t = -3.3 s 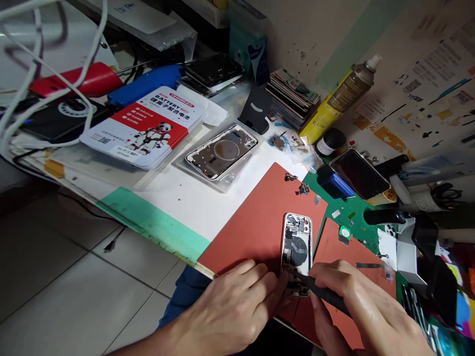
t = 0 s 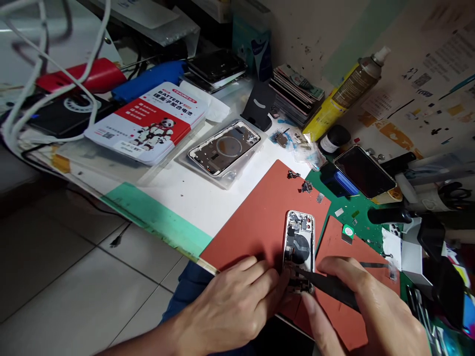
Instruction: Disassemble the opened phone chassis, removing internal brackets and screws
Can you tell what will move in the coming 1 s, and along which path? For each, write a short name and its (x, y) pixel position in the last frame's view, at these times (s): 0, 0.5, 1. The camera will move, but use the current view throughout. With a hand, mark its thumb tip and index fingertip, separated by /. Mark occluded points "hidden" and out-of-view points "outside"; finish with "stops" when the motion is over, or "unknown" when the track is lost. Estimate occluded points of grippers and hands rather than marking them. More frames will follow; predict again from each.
left hand: (276, 291)/(273, 299) (277, 288)/(275, 295) (288, 291)/(299, 280)

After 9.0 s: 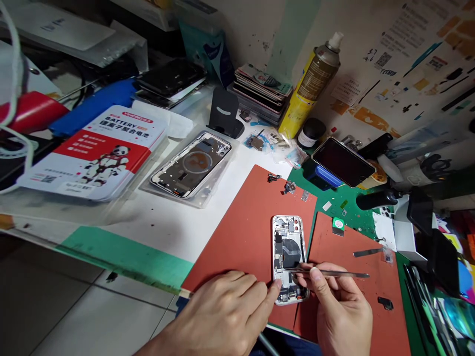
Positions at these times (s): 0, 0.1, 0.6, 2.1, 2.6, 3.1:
metal tweezers: (329, 273) (329, 272) (328, 273) (447, 304) (415, 289) (439, 310)
right hand: (314, 268)/(314, 270) (314, 269)/(314, 270) (314, 268)/(314, 269) (430, 293)/(425, 294) (411, 282)/(405, 282) (424, 297)/(416, 293)

